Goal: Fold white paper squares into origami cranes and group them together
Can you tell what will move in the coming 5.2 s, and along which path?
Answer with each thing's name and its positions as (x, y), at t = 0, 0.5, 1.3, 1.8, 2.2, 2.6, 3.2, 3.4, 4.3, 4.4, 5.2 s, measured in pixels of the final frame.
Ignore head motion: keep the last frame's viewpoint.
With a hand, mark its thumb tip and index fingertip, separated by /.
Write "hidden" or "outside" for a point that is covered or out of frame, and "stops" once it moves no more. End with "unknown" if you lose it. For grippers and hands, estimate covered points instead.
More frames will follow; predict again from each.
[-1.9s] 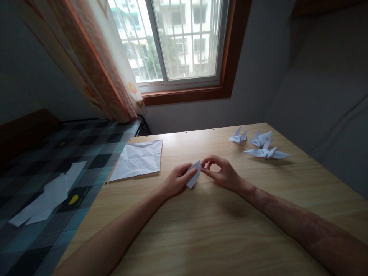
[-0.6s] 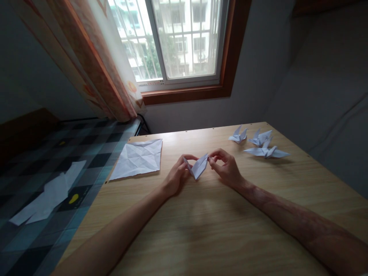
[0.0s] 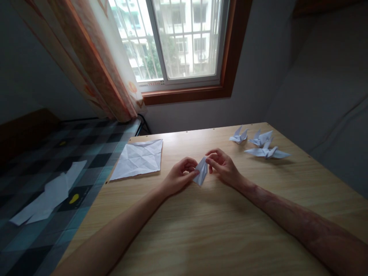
white origami crane: (201, 171) (200, 168) (201, 171) (201, 171) (200, 166) (200, 167) (201, 165) stops
right hand: (207, 160)/(206, 158) (201, 168)/(203, 170) (200, 172)/(201, 172) (200, 170)/(201, 170) (202, 166)/(201, 166) (200, 169)/(202, 168) (201, 169)/(206, 160) (202, 169)/(205, 157) (202, 169)/(200, 170) (203, 169)/(199, 171) (204, 168)/(203, 149)

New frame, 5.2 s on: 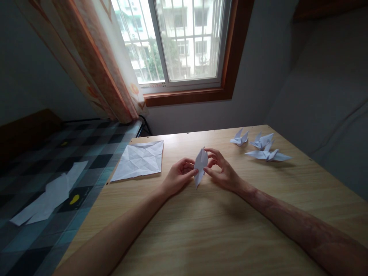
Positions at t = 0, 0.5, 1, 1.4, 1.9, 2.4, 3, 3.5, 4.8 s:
white origami crane: (201, 166) (201, 167) (201, 167) (200, 167) (202, 167) (202, 169) (201, 171) (197, 174) (197, 174)
left hand: (199, 172)/(197, 166) (199, 172)/(193, 167) (199, 171)/(193, 167) (199, 171)/(193, 167) (199, 170)/(196, 167) (199, 170)/(197, 171) (202, 172)/(197, 180) (198, 171)/(193, 178) (199, 171)/(192, 178)
right hand: (205, 169)/(205, 151) (204, 168)/(206, 155) (204, 168)/(206, 158) (200, 172)/(198, 163) (201, 169)/(198, 169) (201, 173)/(199, 173) (202, 172)/(205, 177) (211, 163)/(209, 159) (209, 162)/(212, 162)

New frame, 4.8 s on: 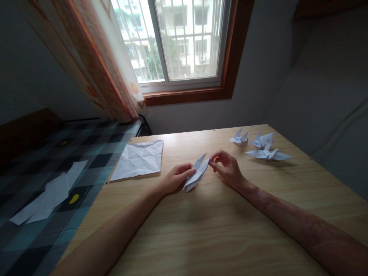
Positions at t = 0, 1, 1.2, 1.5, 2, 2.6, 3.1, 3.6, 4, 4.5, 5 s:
white origami crane: (197, 173) (197, 173) (198, 172) (198, 172) (198, 172) (198, 172) (197, 172) (194, 183) (192, 184) stops
left hand: (198, 171)/(192, 177) (199, 171)/(193, 178) (199, 170)/(192, 178) (199, 171)/(192, 178) (198, 170)/(191, 178) (199, 170)/(192, 178) (199, 170)/(194, 175) (204, 172)/(201, 176) (202, 169)/(199, 176) stops
right hand: (208, 162)/(211, 162) (210, 160)/(209, 160) (210, 159)/(209, 161) (209, 159)/(210, 160) (209, 161)/(208, 159) (209, 163)/(207, 159) (209, 162)/(205, 161) (203, 167)/(203, 167) (202, 170)/(201, 171) stops

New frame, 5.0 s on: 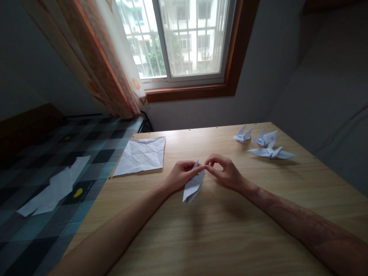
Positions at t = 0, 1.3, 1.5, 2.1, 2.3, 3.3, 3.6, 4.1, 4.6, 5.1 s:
right hand: (205, 167)/(206, 169) (205, 168)/(208, 175) (206, 165)/(209, 177) (204, 168)/(206, 171) (205, 167)/(206, 168) (207, 168)/(207, 171) (205, 169)/(207, 171) (206, 167)/(206, 169) stops

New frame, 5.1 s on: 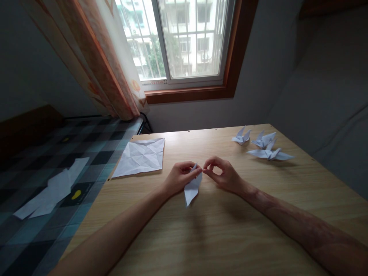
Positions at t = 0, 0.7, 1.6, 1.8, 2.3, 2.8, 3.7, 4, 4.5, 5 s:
white origami crane: (193, 185) (193, 186) (191, 186) (189, 184) (192, 179) (203, 162) (201, 165) (203, 164) stops
left hand: (204, 171)/(201, 175) (204, 171)/(201, 173) (201, 167)/(198, 170) (200, 166)/(197, 169) (196, 161)/(194, 165) (195, 162)/(186, 150) (197, 168)/(195, 160) (196, 165)/(193, 163) (194, 166)/(195, 166) (188, 168)/(193, 168)
right hand: (204, 170)/(205, 170) (203, 171)/(205, 175) (198, 185)/(201, 183) (197, 192)/(198, 186) (198, 185)/(201, 184) (208, 169)/(212, 172) (208, 167)/(208, 169) (210, 165)/(212, 168) (213, 162)/(212, 165) (238, 176)/(230, 170)

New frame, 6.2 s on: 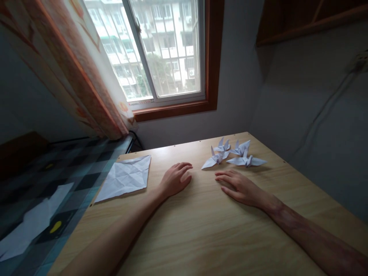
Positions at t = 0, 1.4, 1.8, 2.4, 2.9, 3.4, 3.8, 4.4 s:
creased white paper square: (126, 177) (137, 178) (170, 188) (179, 191) (179, 201) (179, 187) (183, 183) (184, 186)
left hand: (190, 176)/(194, 169) (142, 191)/(144, 192) (180, 210)/(180, 203) (166, 181)/(163, 173) (168, 187)/(168, 176) (150, 203)/(171, 193) (173, 191)/(172, 186) (178, 205)/(183, 188)
right hand: (224, 188)/(215, 181) (224, 188)/(216, 182) (224, 188)/(216, 181) (211, 191)/(200, 182) (209, 198)/(196, 190) (206, 185)/(207, 194) (207, 182)/(204, 176) (204, 193)/(193, 182)

